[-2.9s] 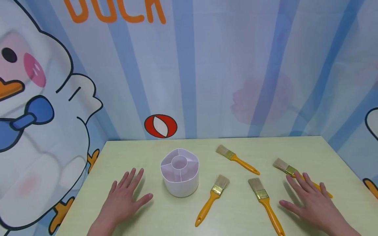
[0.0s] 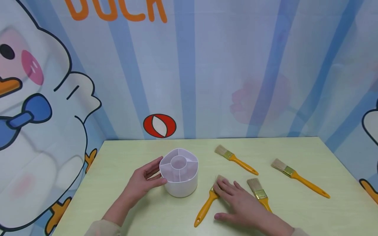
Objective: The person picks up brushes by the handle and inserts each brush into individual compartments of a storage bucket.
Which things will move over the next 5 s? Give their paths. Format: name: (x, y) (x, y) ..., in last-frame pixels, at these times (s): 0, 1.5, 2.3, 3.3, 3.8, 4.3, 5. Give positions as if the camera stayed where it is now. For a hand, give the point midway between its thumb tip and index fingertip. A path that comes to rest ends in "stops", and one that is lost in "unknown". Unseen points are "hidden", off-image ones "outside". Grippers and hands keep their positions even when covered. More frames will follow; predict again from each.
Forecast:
small paintbrush with orange handle: (211, 198) (216, 191) (224, 187) (225, 184) (223, 183) stops
right hand: (211, 194) (209, 183) (217, 184) (223, 180) (222, 178) (221, 177) (218, 175)

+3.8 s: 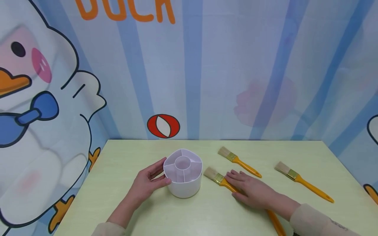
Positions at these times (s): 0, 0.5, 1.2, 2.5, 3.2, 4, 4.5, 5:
small paintbrush with orange handle: (226, 184) (227, 185) (226, 183) (231, 172) (216, 146) (184, 137) (180, 144) (179, 150)
right hand: (225, 180) (224, 178) (221, 177) (227, 168) (214, 143) (184, 133) (180, 142) (180, 148)

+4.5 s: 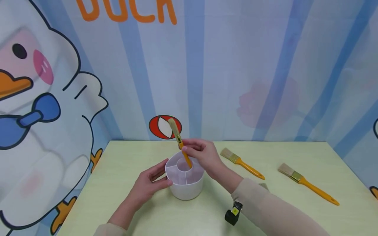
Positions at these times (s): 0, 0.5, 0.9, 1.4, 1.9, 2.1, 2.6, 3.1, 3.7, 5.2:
small paintbrush with orange handle: (182, 146) (181, 152) (176, 157) (176, 158) (181, 165) stops
right hand: (182, 143) (182, 149) (178, 154) (177, 154) (197, 151) (207, 149) (226, 143) (233, 146) (236, 156) (232, 160)

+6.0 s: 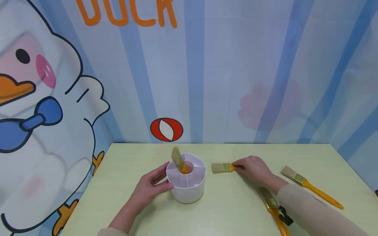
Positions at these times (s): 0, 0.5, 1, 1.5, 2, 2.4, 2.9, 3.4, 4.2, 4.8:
small paintbrush with orange handle: (236, 168) (236, 165) (222, 151) (207, 144) (195, 145) (194, 154) (195, 162) (192, 170) (200, 170) (200, 170)
right hand: (230, 163) (231, 161) (219, 148) (205, 141) (195, 142) (194, 149) (195, 156) (194, 161) (206, 157) (223, 159)

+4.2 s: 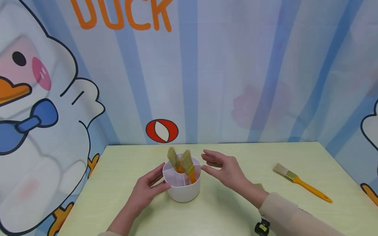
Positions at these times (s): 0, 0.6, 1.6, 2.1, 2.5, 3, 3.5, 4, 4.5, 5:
paintbrush with orange handle: (259, 187) (259, 187) (259, 187) (259, 187) (259, 187) (268, 207) (268, 204) (259, 193) (256, 189) (257, 187)
right hand: (201, 156) (218, 157) (233, 162) (240, 167) (245, 178) (252, 191) (253, 188) (244, 178) (243, 178) (246, 187)

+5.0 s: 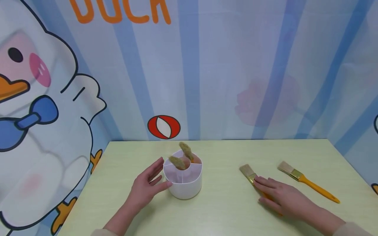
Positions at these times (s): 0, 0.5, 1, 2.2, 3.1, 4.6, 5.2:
paintbrush with orange handle: (260, 187) (257, 183) (252, 179) (248, 175) (244, 173) (214, 146) (196, 142)
right hand: (249, 186) (246, 180) (243, 174) (241, 169) (239, 168) (212, 144) (196, 141)

